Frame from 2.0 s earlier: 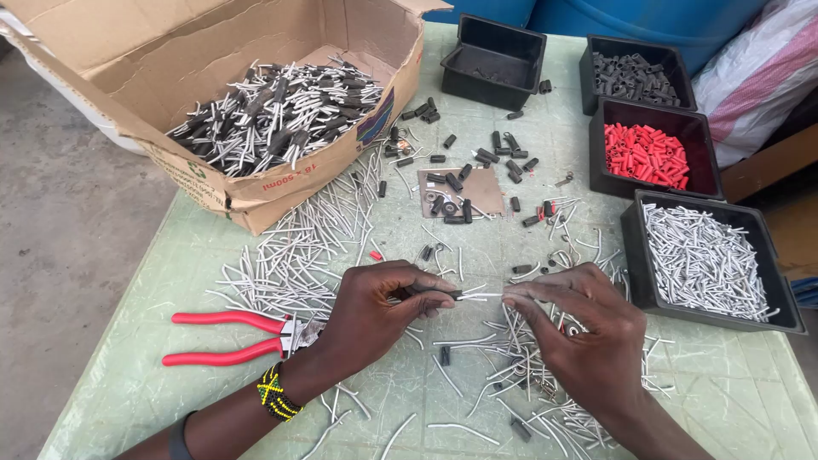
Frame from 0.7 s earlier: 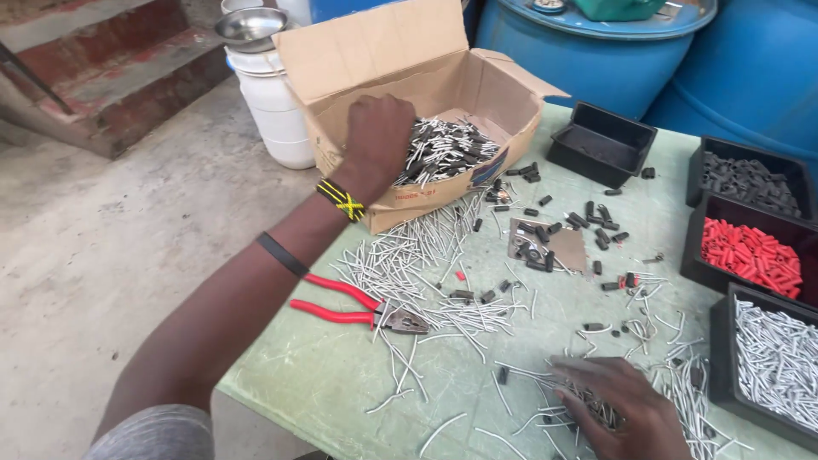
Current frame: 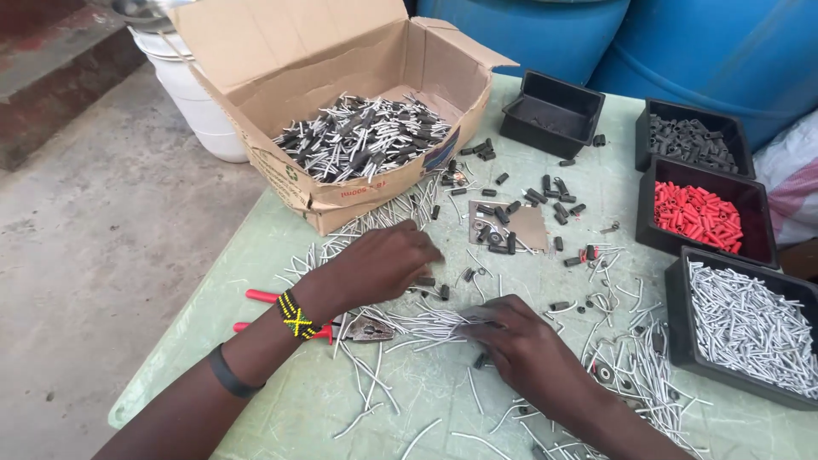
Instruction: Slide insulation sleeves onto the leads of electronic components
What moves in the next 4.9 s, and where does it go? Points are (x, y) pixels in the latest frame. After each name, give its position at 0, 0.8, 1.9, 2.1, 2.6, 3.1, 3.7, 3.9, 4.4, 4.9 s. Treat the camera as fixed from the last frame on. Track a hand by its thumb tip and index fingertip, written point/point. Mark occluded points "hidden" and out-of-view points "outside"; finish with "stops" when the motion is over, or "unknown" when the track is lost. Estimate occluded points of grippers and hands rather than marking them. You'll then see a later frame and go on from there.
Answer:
black insulation sleeve: (426, 281) (455, 298) (486, 315) (486, 307) (501, 321) (486, 296) (476, 285) (486, 297) stops
white wire leads: hidden (505, 317) (512, 319) (515, 317) (508, 324) (502, 309) (493, 298) (509, 308) stops
left hand: (427, 278)/(436, 263) (465, 314)/(472, 299) (498, 330)/(495, 315) (493, 318)/(488, 307) (503, 336)/(496, 321) (491, 310)/(486, 299) (481, 297)/(471, 286) (489, 308)/(478, 297) (497, 316)/(484, 306) (496, 317)/(485, 307)
right hand: (488, 342)/(455, 331) (517, 338)/(510, 320) (509, 340)/(519, 325) (528, 332)/(529, 307) (512, 341)/(515, 323) (503, 351)/(513, 289) (548, 314)/(554, 303) (536, 321)/(532, 310) (542, 323)/(530, 311) (551, 323)/(535, 314)

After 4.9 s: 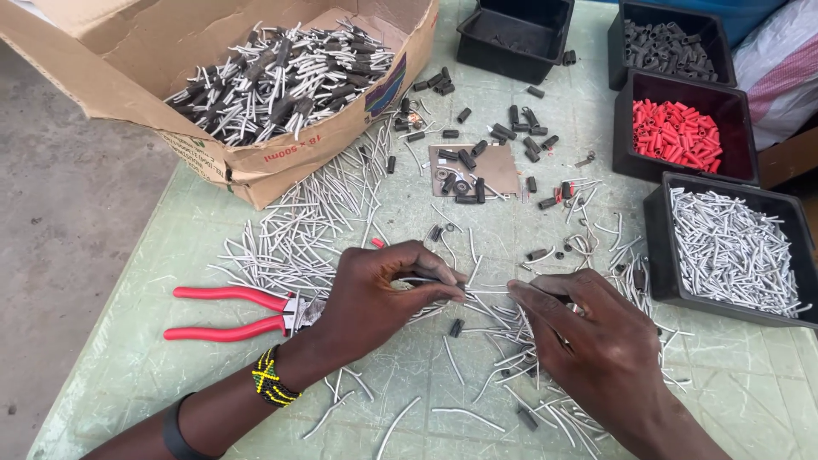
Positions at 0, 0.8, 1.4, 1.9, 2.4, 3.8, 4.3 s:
left hand: (466, 297)/(452, 287) (466, 293)/(451, 277) (469, 299)/(454, 288) (473, 306)/(457, 294) (464, 293)/(447, 279) (302, 224)/(323, 208) (410, 171)/(429, 167)
right hand: (530, 294)/(511, 288) (495, 316)/(500, 294) (506, 307)/(518, 297) (510, 308)/(512, 302) (494, 311)/(506, 285) (416, 345)/(386, 297) (498, 344)/(461, 333)

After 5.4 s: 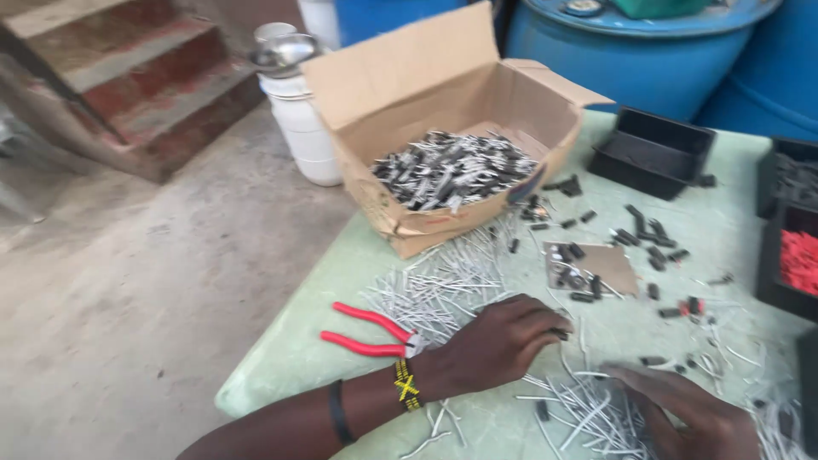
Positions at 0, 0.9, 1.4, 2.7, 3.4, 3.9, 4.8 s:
black insulation sleeve: (560, 335) (603, 387) (573, 346) (595, 377) stops
left hand: (557, 337)/(570, 327) (596, 388)/(605, 376) (570, 347)/(563, 336) (592, 383)/(578, 367) (597, 392)/(578, 371) (586, 382)/(570, 361) (588, 379)/(570, 362)
right hand: (627, 392)/(613, 369) (617, 404)/(619, 389) (609, 434)/(605, 423) (626, 399)/(620, 366) (632, 399)/(603, 370) (629, 403)/(620, 392) (645, 394)/(656, 390)

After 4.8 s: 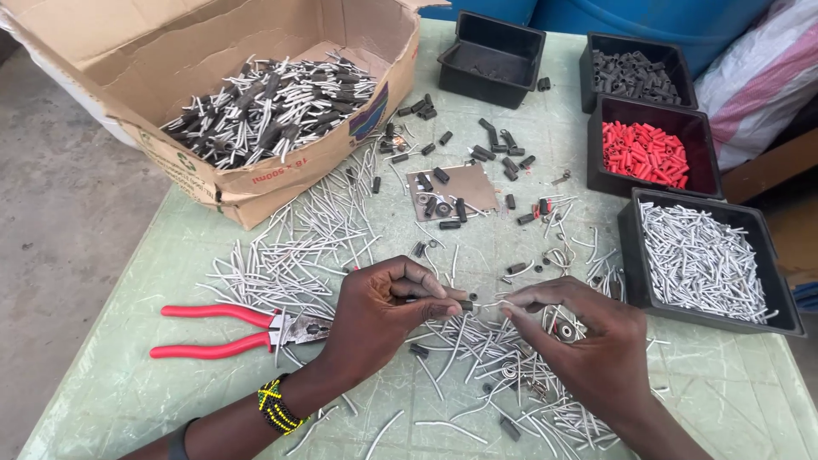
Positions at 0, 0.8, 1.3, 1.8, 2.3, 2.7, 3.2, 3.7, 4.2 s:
black insulation sleeve: (464, 305) (465, 297) (443, 274) (438, 274) (445, 275) (444, 273) (445, 271) (440, 263) (441, 271)
left hand: (457, 311)/(438, 299) (457, 304)/(436, 293) (439, 283)/(420, 267) (432, 276)/(415, 263) (436, 281)/(418, 269) (437, 280)/(415, 270) (437, 278)/(415, 268) (430, 269)/(411, 260) (433, 276)/(416, 264)
right hand: (506, 312)/(514, 305) (506, 305)/(515, 293) (489, 319)/(499, 264) (546, 289)/(546, 277) (554, 286)/(566, 275) (553, 283)/(566, 282) (552, 288)/(566, 284) (550, 291)/(562, 290) (543, 299)/(541, 289)

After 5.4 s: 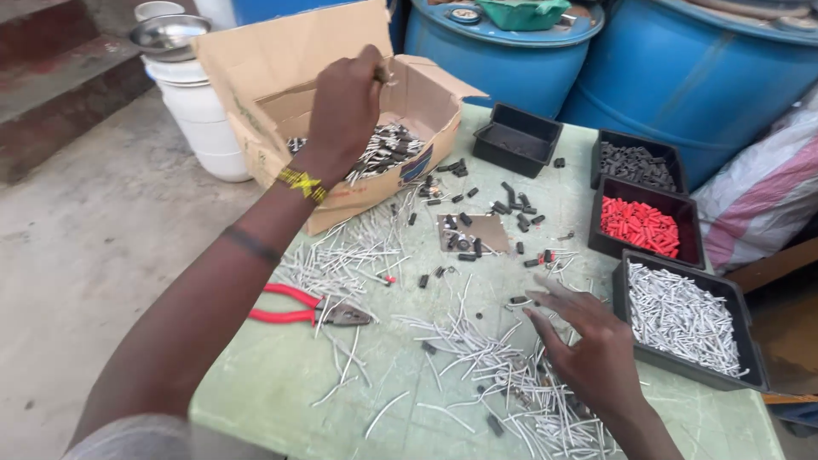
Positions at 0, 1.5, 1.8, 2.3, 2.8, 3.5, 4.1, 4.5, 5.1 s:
black insulation sleeve: hidden hidden hidden hidden (471, 276) (469, 296) (468, 302) (469, 310) (452, 289)
white wire leads: hidden hidden (497, 314) (477, 312) (510, 297) (495, 309) (492, 310) (492, 306) (489, 304)
left hand: (366, 85)/(382, 78) (468, 258)/(466, 247) (436, 249)/(462, 244) (438, 255)/(458, 246) (476, 287)/(481, 274) (470, 301)/(481, 291) (471, 310)/(480, 300) (474, 318)/(475, 300) (468, 297)/(473, 295)
right hand: (526, 318)/(530, 290) (495, 341)/(485, 323) (501, 325)/(506, 311) (488, 322)/(490, 308) (520, 309)/(530, 297) (508, 315)/(509, 304) (503, 318)/(504, 307) stops

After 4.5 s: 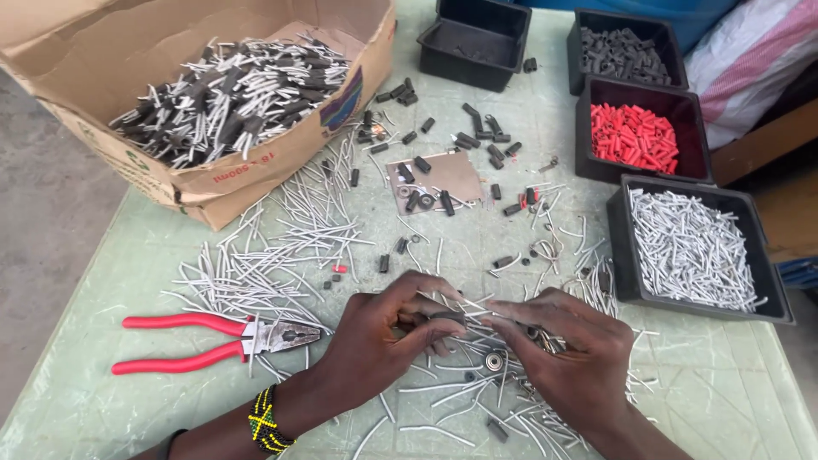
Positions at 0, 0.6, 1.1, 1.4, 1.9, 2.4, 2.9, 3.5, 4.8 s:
black insulation sleeve: (447, 316) (421, 292) (440, 302) (440, 306) (453, 318) (445, 316) (443, 303) (447, 303) (449, 310)
left hand: (457, 327)/(453, 300) (444, 302)/(450, 293) (454, 316)/(461, 302) (456, 322)/(459, 309) (459, 328)/(469, 319) (460, 326)/(469, 316) (448, 307)/(457, 301) (447, 307)/(458, 301) (455, 317)/(461, 312)
right hand: (485, 323)/(495, 302) (491, 316)/(495, 303) (501, 315)/(507, 306) (489, 320)/(494, 308) (474, 332)/(482, 308) (491, 328)/(496, 314) (502, 316)/(491, 298) (491, 319)/(485, 301) (495, 324)/(457, 293)

